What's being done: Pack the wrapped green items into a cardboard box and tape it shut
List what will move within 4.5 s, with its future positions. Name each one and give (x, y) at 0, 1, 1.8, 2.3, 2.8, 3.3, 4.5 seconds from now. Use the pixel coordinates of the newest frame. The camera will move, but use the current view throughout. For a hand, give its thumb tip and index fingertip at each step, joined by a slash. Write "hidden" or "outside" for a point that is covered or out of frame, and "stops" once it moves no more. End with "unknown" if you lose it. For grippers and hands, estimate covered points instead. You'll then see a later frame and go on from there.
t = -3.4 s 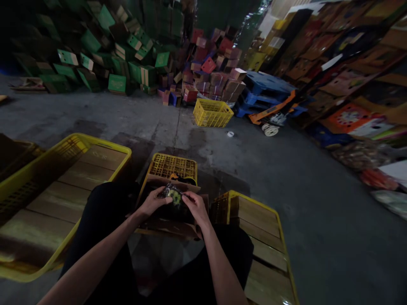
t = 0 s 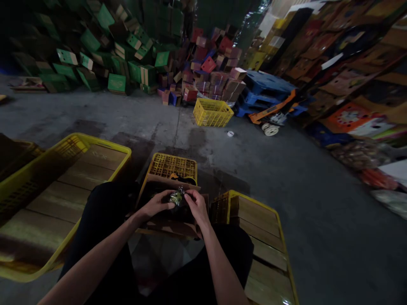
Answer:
plastic-wrapped green and black item: (177, 198) (157, 196) hidden hidden hidden hidden hidden
left hand: (174, 204)/(177, 192) (158, 200)/(163, 191) (162, 197)/(167, 192) (172, 196)/(174, 189) (174, 201)/(177, 192) (174, 200)/(179, 193) (172, 198)/(174, 191)
right hand: (186, 194)/(185, 194) (182, 205)/(178, 203) unknown

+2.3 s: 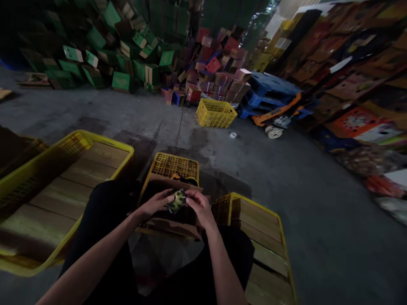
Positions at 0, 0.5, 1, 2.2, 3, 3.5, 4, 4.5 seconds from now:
plastic-wrapped green and black item: (177, 201) (179, 200) (178, 201) (178, 198) (181, 193) (179, 193) stops
right hand: (187, 198)/(185, 193) (188, 197)/(187, 195) (190, 195)/(189, 194) (190, 194)/(188, 193) (194, 194)/(194, 191) (189, 193)/(186, 190) (185, 195)/(182, 191) (184, 197)/(182, 190)

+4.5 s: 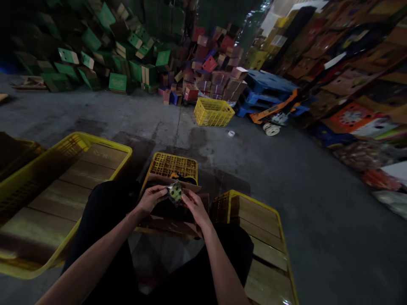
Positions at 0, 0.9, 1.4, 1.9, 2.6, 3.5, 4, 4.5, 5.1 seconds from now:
left hand: (166, 190)/(167, 188) (168, 191)/(167, 180) (164, 185)/(167, 182) (168, 191)/(167, 180) (169, 193)/(170, 186) (169, 194)/(170, 184) (169, 192)/(167, 188) stops
right hand: (183, 195)/(180, 189) (179, 197)/(179, 188) (180, 198)/(180, 187) (189, 190)/(186, 183) (185, 192)/(184, 194) (186, 195)/(185, 194) (187, 193)/(188, 191) (182, 196)/(183, 192) (182, 198)/(183, 194)

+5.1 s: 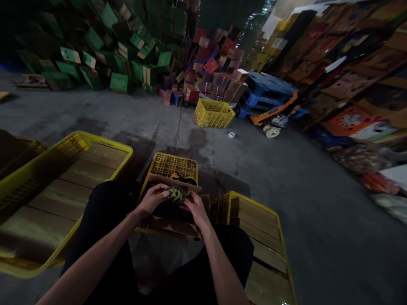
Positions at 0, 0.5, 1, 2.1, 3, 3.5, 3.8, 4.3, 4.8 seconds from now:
right hand: (182, 198)/(184, 194) (187, 195)/(189, 193) (184, 198)/(185, 197) (186, 195)/(187, 192) (187, 194)/(187, 189) (187, 194)/(187, 193) (188, 194)/(188, 193) (189, 193)/(189, 191) (184, 196)/(185, 190)

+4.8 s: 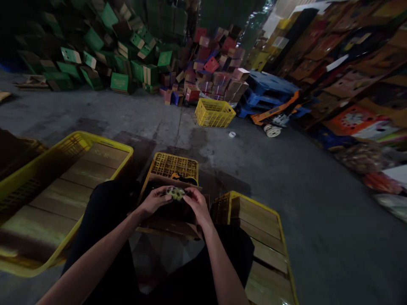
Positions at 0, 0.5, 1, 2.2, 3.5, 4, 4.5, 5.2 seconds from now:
right hand: (184, 196)/(185, 189) (185, 199)/(186, 197) (188, 199)/(186, 196) (186, 198)/(186, 185) (184, 198)/(185, 193) (183, 201)/(182, 194) (183, 203)/(181, 189) (177, 202)/(178, 191)

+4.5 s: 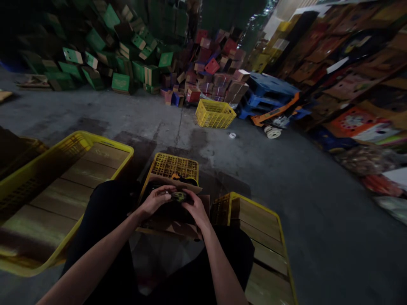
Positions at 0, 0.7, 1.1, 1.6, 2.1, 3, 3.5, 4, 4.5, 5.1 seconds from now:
left hand: (171, 196)/(173, 188) (170, 191)/(176, 192) (175, 203)/(177, 190) (171, 193)/(174, 188) (159, 180)/(170, 181) (161, 183)/(170, 183) (172, 195)/(177, 187) (175, 202)/(179, 195) (176, 201)/(176, 192) (169, 190)/(168, 191)
right hand: (183, 203)/(181, 190) (177, 202)/(178, 192) (179, 200)/(178, 194) (186, 195)/(185, 193) (177, 205)/(173, 204) (188, 205)/(183, 204) (190, 196)/(189, 194) (190, 195)/(186, 190) stops

